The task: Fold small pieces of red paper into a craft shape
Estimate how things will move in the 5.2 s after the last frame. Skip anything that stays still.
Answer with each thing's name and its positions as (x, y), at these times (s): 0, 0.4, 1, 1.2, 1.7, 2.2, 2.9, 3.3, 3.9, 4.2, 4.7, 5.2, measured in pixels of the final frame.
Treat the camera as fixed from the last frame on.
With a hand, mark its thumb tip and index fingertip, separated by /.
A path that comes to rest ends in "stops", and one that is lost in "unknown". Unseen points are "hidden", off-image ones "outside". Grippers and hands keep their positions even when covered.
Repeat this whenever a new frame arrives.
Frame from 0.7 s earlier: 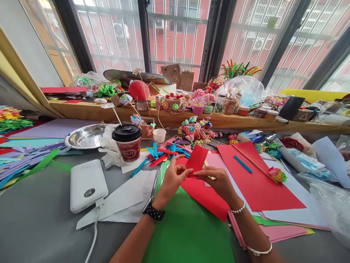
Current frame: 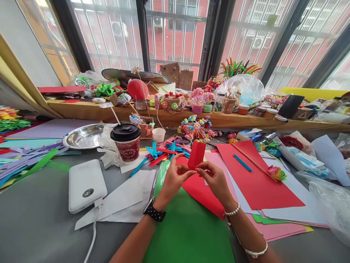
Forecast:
small folded red paper: (196, 156) (192, 157) (190, 158) (189, 159) (186, 161) (183, 160) (184, 164) (184, 165) (195, 182) (194, 183) (192, 182) (191, 182)
left hand: (195, 171)/(185, 154) (194, 170)/(185, 158) (198, 172)/(191, 162) (199, 173)/(192, 163) (194, 169)/(189, 161) (191, 167)/(185, 164) (195, 173)/(192, 171) (193, 174)/(194, 171) (199, 192)/(199, 175) (194, 170)/(196, 173) (192, 167)/(193, 173) (191, 167)/(191, 173)
right hand: (198, 169)/(197, 170) (198, 168)/(199, 162) (197, 167)/(196, 175) (197, 167)/(197, 176) (195, 168)/(196, 177) (193, 171)/(193, 178) (195, 169)/(196, 180) (195, 169)/(196, 181) (198, 169)/(196, 168) (198, 169)/(196, 166) (200, 173)/(193, 168) (198, 175)/(190, 168)

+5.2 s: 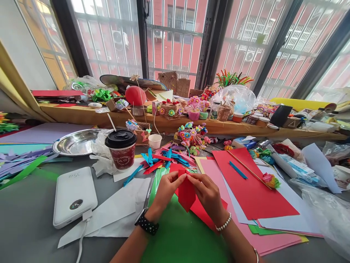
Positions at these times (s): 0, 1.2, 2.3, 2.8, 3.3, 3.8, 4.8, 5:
small folded red paper: (186, 191) (183, 189) (185, 194) (185, 199) (182, 196) (179, 193) (180, 189) (186, 174)
left hand: (187, 175)/(187, 182) (188, 176)/(189, 175) (192, 183)/(188, 174) (192, 192)/(189, 177) (189, 186)/(185, 174) (187, 186)/(183, 173) (186, 191)/(184, 175) (182, 177)/(175, 163)
right hand: (195, 183)/(186, 177) (195, 178)/(188, 177) (192, 177)/(192, 184) (191, 180)/(194, 190) (188, 182)/(194, 192) (187, 183)/(192, 195) (187, 185)/(192, 192) (195, 175)/(197, 181)

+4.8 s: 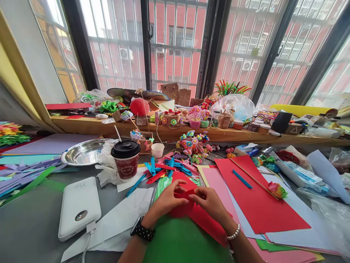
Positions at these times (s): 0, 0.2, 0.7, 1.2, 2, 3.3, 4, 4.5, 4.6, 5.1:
small folded red paper: (183, 199) (189, 183) (185, 176) (190, 177) (193, 177) (192, 177) (189, 181) (186, 185) (184, 183) (182, 184)
left hand: (189, 202)/(187, 185) (186, 187)/(178, 172) (189, 185)/(190, 186) (191, 188)/(190, 192) (194, 194)/(194, 193) (195, 195)/(190, 184) (195, 193)/(189, 180) (192, 191)/(187, 181) (190, 189)/(186, 180) (190, 188)/(187, 184)
right hand: (191, 195)/(196, 202) (198, 184)/(200, 191) (194, 188)/(192, 192) (196, 193)/(191, 192) (195, 188)/(195, 189) (196, 185)/(195, 193) (195, 187)/(196, 196) (193, 189)/(193, 198) (192, 191)/(191, 198) (190, 192)/(192, 200)

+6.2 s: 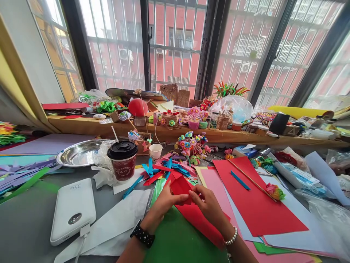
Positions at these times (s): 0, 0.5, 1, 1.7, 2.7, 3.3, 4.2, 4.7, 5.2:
small folded red paper: (182, 189) (183, 190) (186, 192) (188, 193) (188, 190) (187, 194) (189, 196) stops
left hand: (190, 195)/(185, 185) (190, 195)/(186, 182) (179, 182)/(178, 181) (182, 188)/(182, 186) (183, 188)/(186, 185) (184, 184)/(184, 194) (186, 190)/(187, 191) (187, 191)/(187, 195) (187, 190)/(188, 195)
right hand: (191, 191)/(191, 200) (193, 189)/(195, 200) (196, 187)/(198, 197) (196, 186)/(194, 191) (197, 188)/(191, 185) (196, 190)/(189, 188) (194, 188)/(190, 192) stops

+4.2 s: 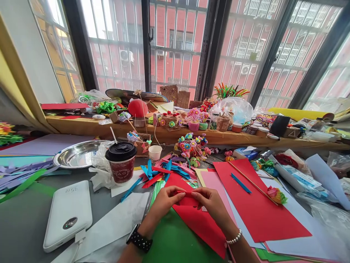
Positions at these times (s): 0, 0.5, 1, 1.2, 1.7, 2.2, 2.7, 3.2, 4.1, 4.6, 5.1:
small folded red paper: (188, 199) (188, 202) (189, 202) (188, 202) (188, 202) (187, 204) (188, 198) (187, 198) (186, 207) (184, 194) (180, 190)
left hand: (186, 193)/(186, 194) (187, 194)/(187, 199) (186, 193)/(187, 198) (187, 194)/(187, 199) (185, 192)/(186, 198) (186, 196)/(187, 200) (182, 191)/(181, 196) (180, 189)/(180, 194) (185, 206)/(185, 209) (185, 195)/(184, 198) (186, 192)/(186, 189)

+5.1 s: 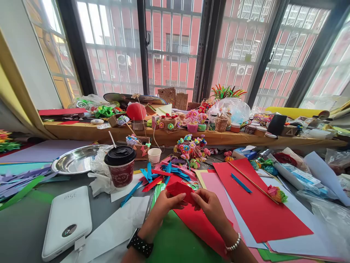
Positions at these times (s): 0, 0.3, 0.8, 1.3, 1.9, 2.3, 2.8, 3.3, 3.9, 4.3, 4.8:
small folded red paper: (181, 192) (181, 191) (181, 193) (183, 193) (185, 196) (183, 194) (182, 192) (187, 197) (188, 199) stops
left hand: (187, 194)/(187, 191) (187, 194)/(187, 192) (188, 195)/(187, 193) (190, 198)/(189, 195) (191, 203)/(187, 198) (191, 200)/(189, 196) (187, 195)/(184, 187) (185, 195)/(183, 197) (187, 192)/(187, 200) (187, 193)/(186, 200) (189, 196)/(187, 201)
right hand: (193, 193)/(192, 202) (192, 194)/(193, 202) (193, 193)/(192, 204) (192, 194)/(193, 202) (192, 194)/(193, 204) (193, 193)/(193, 200) (193, 194)/(192, 200) (191, 197)/(188, 195) (192, 197)/(188, 197) stops

